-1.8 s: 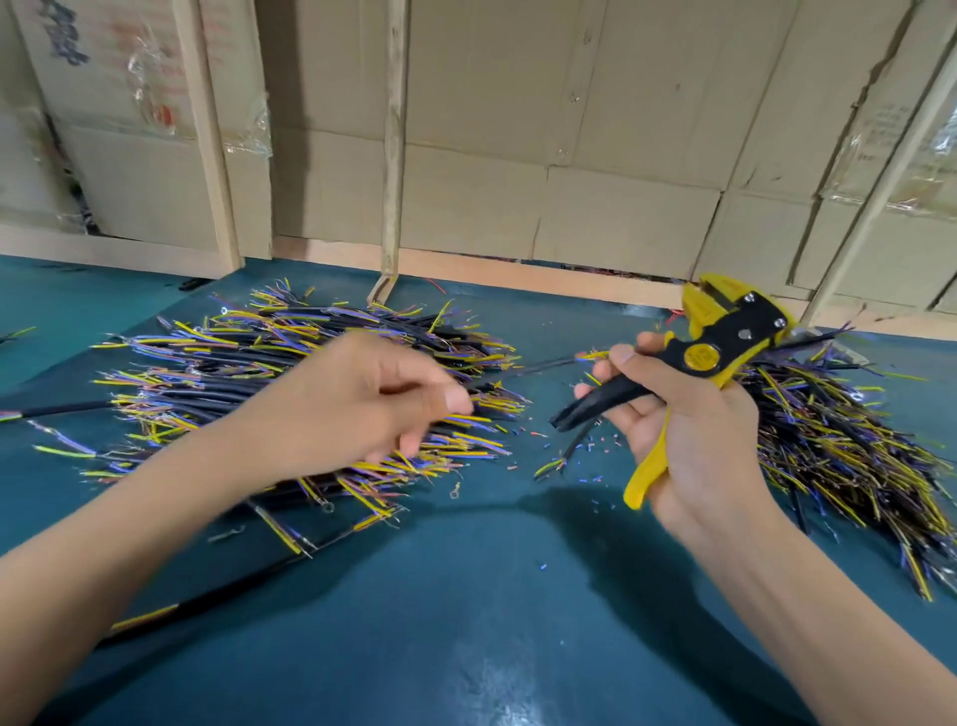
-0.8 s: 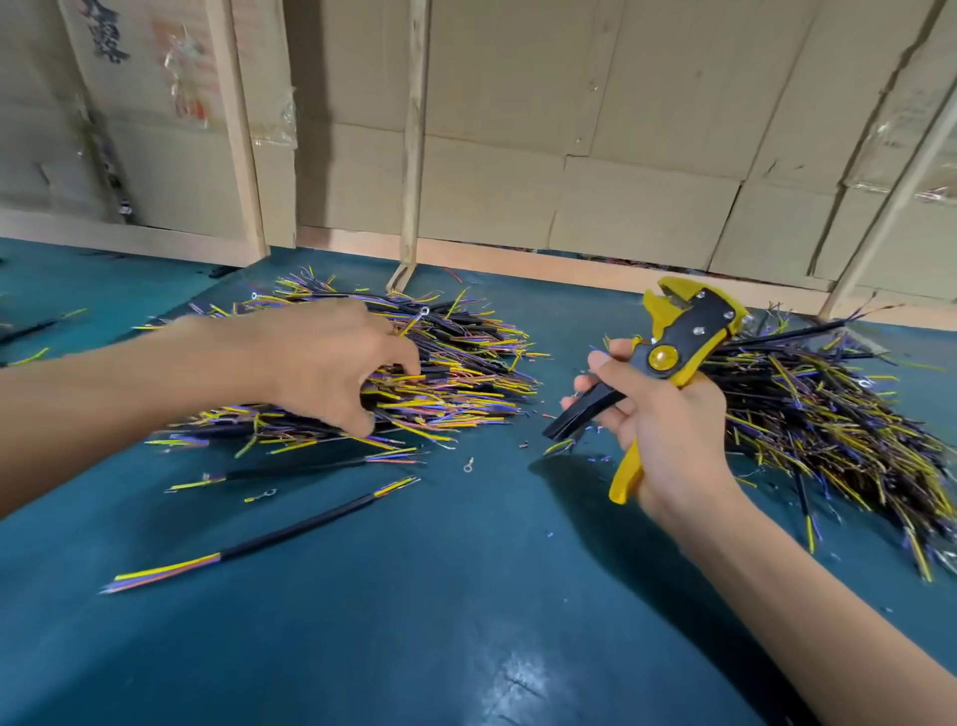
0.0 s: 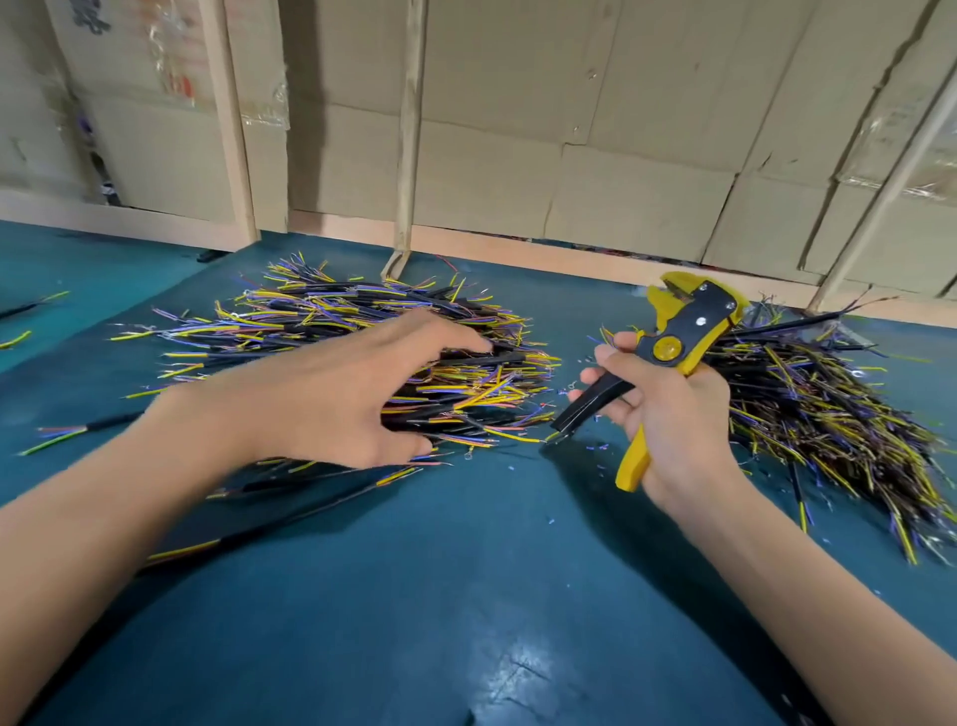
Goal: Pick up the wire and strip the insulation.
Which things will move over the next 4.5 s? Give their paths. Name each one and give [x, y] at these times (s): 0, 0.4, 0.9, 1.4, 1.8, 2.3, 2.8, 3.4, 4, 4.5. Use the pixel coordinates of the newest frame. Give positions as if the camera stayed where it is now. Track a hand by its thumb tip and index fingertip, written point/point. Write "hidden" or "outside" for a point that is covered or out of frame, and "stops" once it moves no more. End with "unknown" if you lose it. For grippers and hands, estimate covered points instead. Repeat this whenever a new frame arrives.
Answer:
yellow and black wire stripper: [667, 349] [671, 348] [667, 347] [669, 340] [612, 363] [628, 348] [663, 336] [561, 367] [566, 389] [572, 389]
short black wire with colored ends: hidden hidden hidden [513, 210] [456, 263] [453, 271] [468, 305] [403, 269] [390, 282] [393, 283]
left hand: [437, 451]/[489, 339] [407, 333]/[399, 318] [456, 358]/[469, 352] [489, 291]/[522, 258] [475, 302]/[494, 278] [516, 363]/[521, 334] [534, 396]/[537, 381] [475, 301]/[474, 302] [471, 287]/[465, 303] [481, 293]/[488, 311]
right hand: [600, 352]/[616, 348] [603, 352]/[618, 348] [604, 353]/[617, 349] [603, 345]/[610, 335] [539, 389]/[530, 375] [546, 376]/[552, 353] [580, 337]/[589, 332] [543, 361]/[515, 370] [528, 387]/[500, 432] [522, 388]/[503, 426]

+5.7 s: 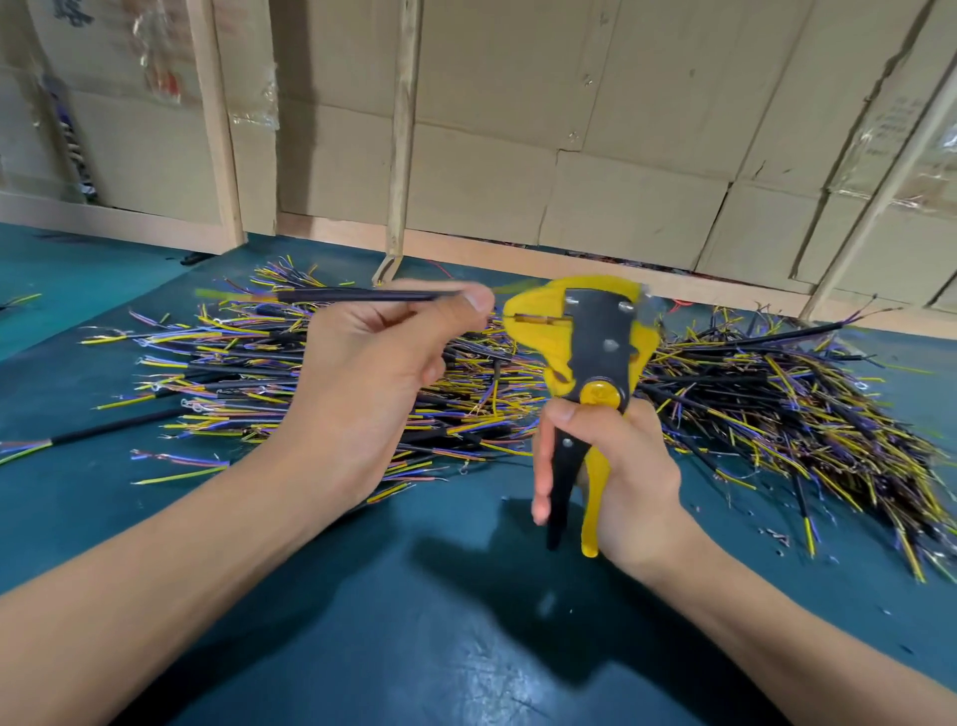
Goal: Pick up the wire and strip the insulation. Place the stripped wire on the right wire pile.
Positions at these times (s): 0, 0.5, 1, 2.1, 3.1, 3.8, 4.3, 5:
yellow and black wire stripper: [598, 395] [648, 350] [868, 316] [586, 378] [611, 372] [604, 383] [607, 393] [616, 390]
short black wire with colored ends: [374, 295] [515, 330] [744, 283] hidden hidden hidden hidden hidden
short black wire with colored ends: hidden hidden hidden [448, 332] [515, 359] hidden hidden hidden
left hand: [487, 302]/[486, 308] [499, 385]/[466, 402] [458, 451]/[465, 409] [419, 260]/[437, 232] [476, 370]/[510, 325] [452, 341]/[453, 311] [412, 442]/[402, 401] [495, 373]/[517, 369]
right hand: [544, 419]/[535, 468] [547, 370]/[561, 364] [767, 292]/[771, 295] [498, 426]/[498, 422] [534, 379]/[528, 384] [540, 390]/[536, 393] [544, 399]/[539, 408] [556, 391]/[539, 399]

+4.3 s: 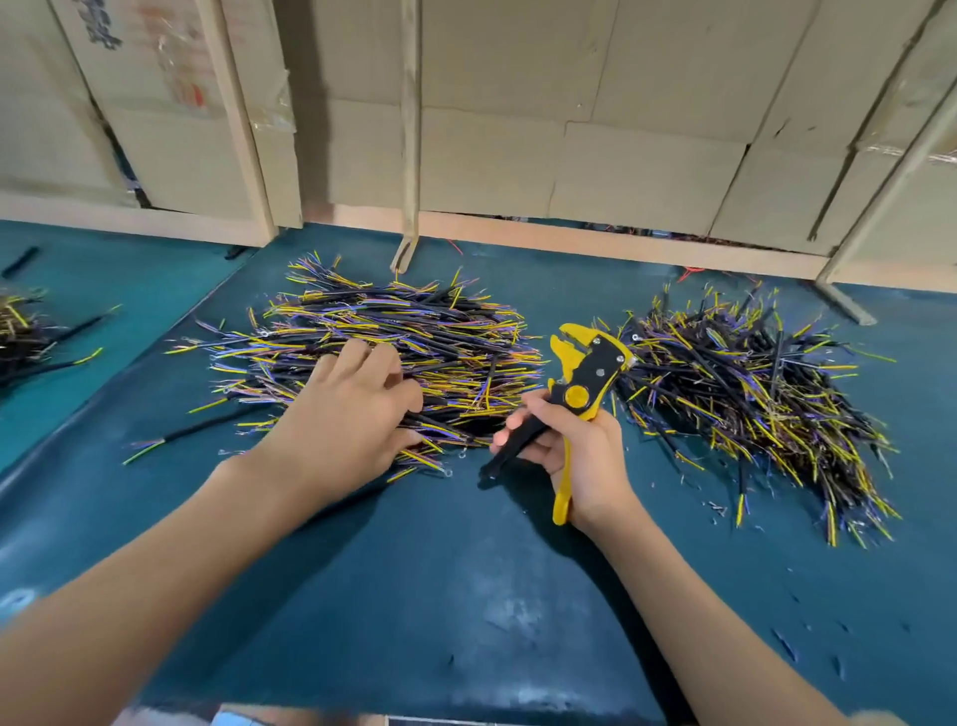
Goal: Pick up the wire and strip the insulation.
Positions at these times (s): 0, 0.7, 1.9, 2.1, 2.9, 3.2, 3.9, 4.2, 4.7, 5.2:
yellow and black wire stripper: [576, 397] [579, 398] [591, 397] [590, 398] [580, 402] [603, 402] [593, 410] [591, 414] [566, 424] [564, 427]
short black wire with colored ends: hidden [458, 410] [486, 453] [488, 459] [491, 428] [499, 440] [481, 438] [477, 429] [457, 409] [455, 405]
left hand: [419, 438]/[411, 404] [475, 396]/[491, 394] [519, 407]/[531, 416] [520, 408]/[529, 424] [497, 394]/[510, 403] [508, 406]/[522, 420] [490, 406]/[504, 404] [495, 397]/[502, 397] [470, 371]/[472, 364] [476, 366]/[479, 360]
right hand: [524, 401]/[521, 408] [529, 401]/[519, 403] [536, 388]/[534, 410] [531, 399]/[534, 406] [527, 416]/[528, 425] [539, 399]/[527, 389] [533, 412]/[533, 420] [531, 414]/[534, 423] [514, 438]/[505, 455] [512, 444]/[503, 460]

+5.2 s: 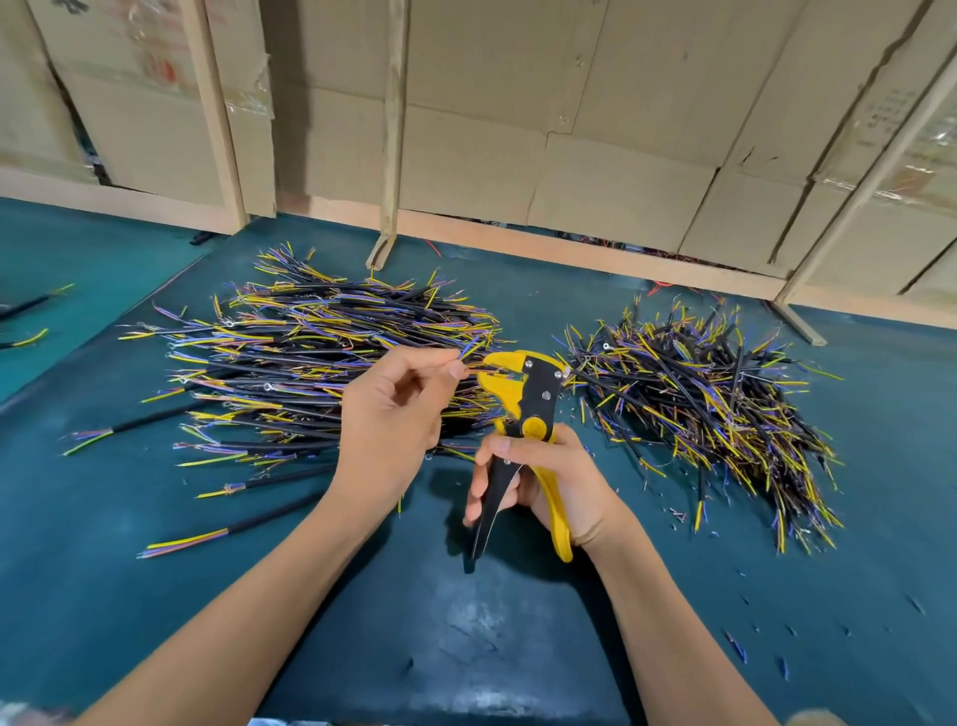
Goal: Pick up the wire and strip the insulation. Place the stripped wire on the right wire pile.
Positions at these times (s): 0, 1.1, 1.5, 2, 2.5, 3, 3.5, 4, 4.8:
yellow and black wire stripper: [534, 430] [536, 429] [532, 432] [533, 436] [539, 434] [555, 411] [550, 409] [566, 410] [594, 412]
short black wire with colored ends: [426, 404] [421, 391] [419, 385] [427, 389] [433, 391] [486, 345] hidden hidden hidden
left hand: [449, 366]/[453, 360] [419, 372]/[440, 362] [425, 366]/[442, 353] [440, 371]/[456, 356] [446, 376]/[463, 360] [509, 339]/[531, 301] [510, 338]/[535, 310] [384, 434]/[406, 424] [501, 402]/[501, 406]
right hand: [482, 445]/[473, 461] [486, 444]/[479, 461] [482, 448]/[475, 463] [482, 451]/[475, 467] [489, 460]/[494, 478] [507, 408]/[497, 427] [504, 410]/[498, 425] [522, 401]/[513, 423] [540, 401]/[537, 415]

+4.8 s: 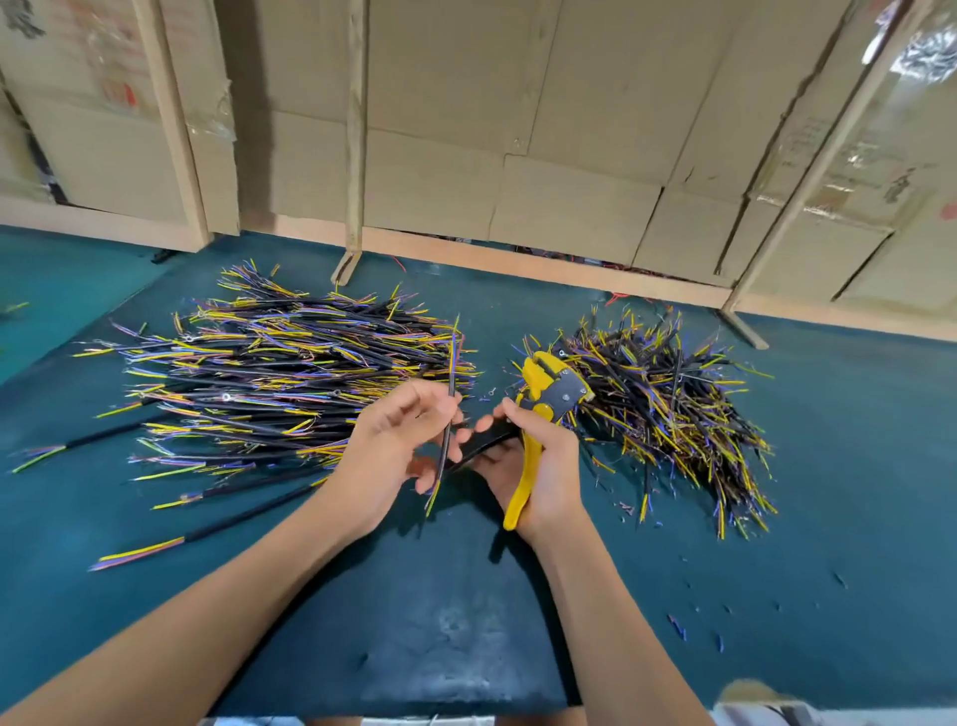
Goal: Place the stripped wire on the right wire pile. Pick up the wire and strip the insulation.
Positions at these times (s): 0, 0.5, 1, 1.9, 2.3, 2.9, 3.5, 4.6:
yellow and black wire stripper: [541, 413] [529, 419] [528, 420] [490, 423] [527, 440] [518, 464] [513, 470] [525, 463]
short black wire with colored ends: [447, 431] [435, 471] [415, 472] [381, 424] [371, 420] [378, 418] [390, 425] [388, 421]
left hand: [452, 405]/[453, 410] [448, 448]/[471, 436] [463, 422]/[469, 443] [403, 401]/[399, 422] [389, 402]/[393, 428] [403, 405]/[401, 424] [424, 407]/[420, 435] [406, 400]/[427, 396]
right hand: [492, 405]/[488, 417] [478, 411]/[471, 412] [464, 428]/[466, 431] [464, 449]/[438, 445] [494, 453]/[475, 427] [486, 487]/[469, 499] [479, 490]/[472, 507] [490, 488]/[459, 516]

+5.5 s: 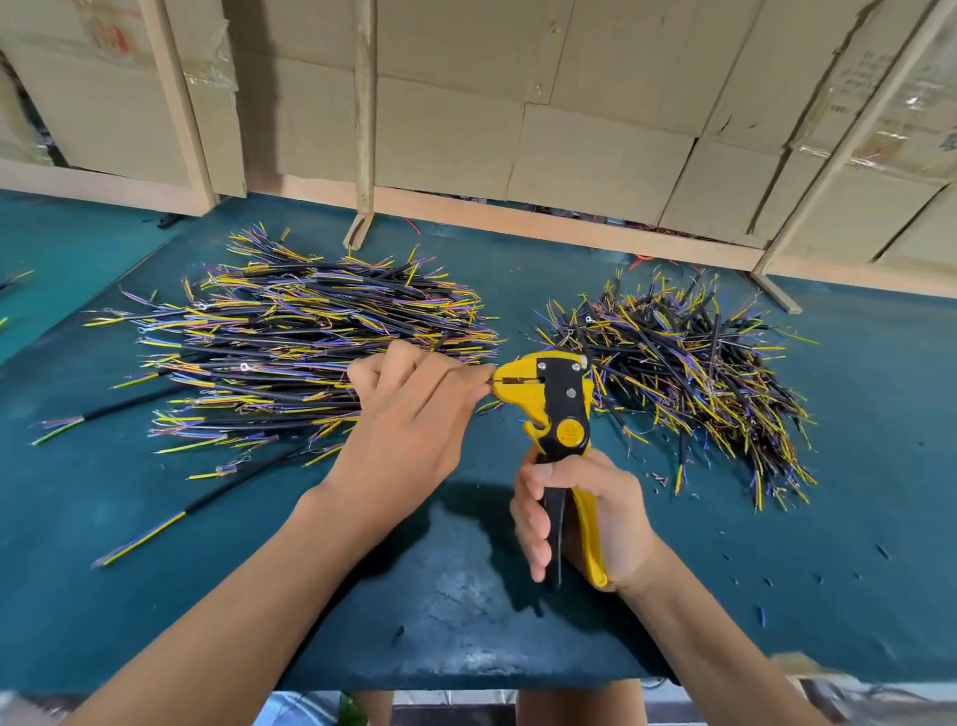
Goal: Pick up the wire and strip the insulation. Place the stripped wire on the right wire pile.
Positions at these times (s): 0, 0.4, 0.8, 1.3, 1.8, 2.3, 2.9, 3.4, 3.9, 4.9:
yellow and black wire stripper: [568, 433] [569, 433] [563, 439] [572, 439] [579, 428] [592, 418] [586, 419] [591, 418] [602, 427] [608, 431]
short black wire with colored ends: [438, 392] [437, 382] [435, 375] [436, 375] [436, 368] [526, 380] stops
short black wire with colored ends: hidden hidden hidden hidden hidden hidden hidden [467, 329] [493, 354] [485, 390]
left hand: [465, 379]/[483, 366] [434, 382]/[467, 358] [407, 397]/[478, 357] [416, 397]/[482, 364] [410, 391]/[475, 352] [520, 348]/[541, 335] [439, 373]/[425, 347] [461, 356]/[452, 373] [509, 430]/[523, 429] [499, 442]/[508, 453]
right hand: [528, 478]/[534, 496] [522, 481]/[502, 475] [519, 486]/[499, 485] [527, 491]/[518, 489] [530, 461]/[509, 466] [532, 439]/[523, 439] [527, 443]/[521, 444] [531, 442]/[525, 443] [534, 451]/[532, 440] [531, 459]/[530, 441]

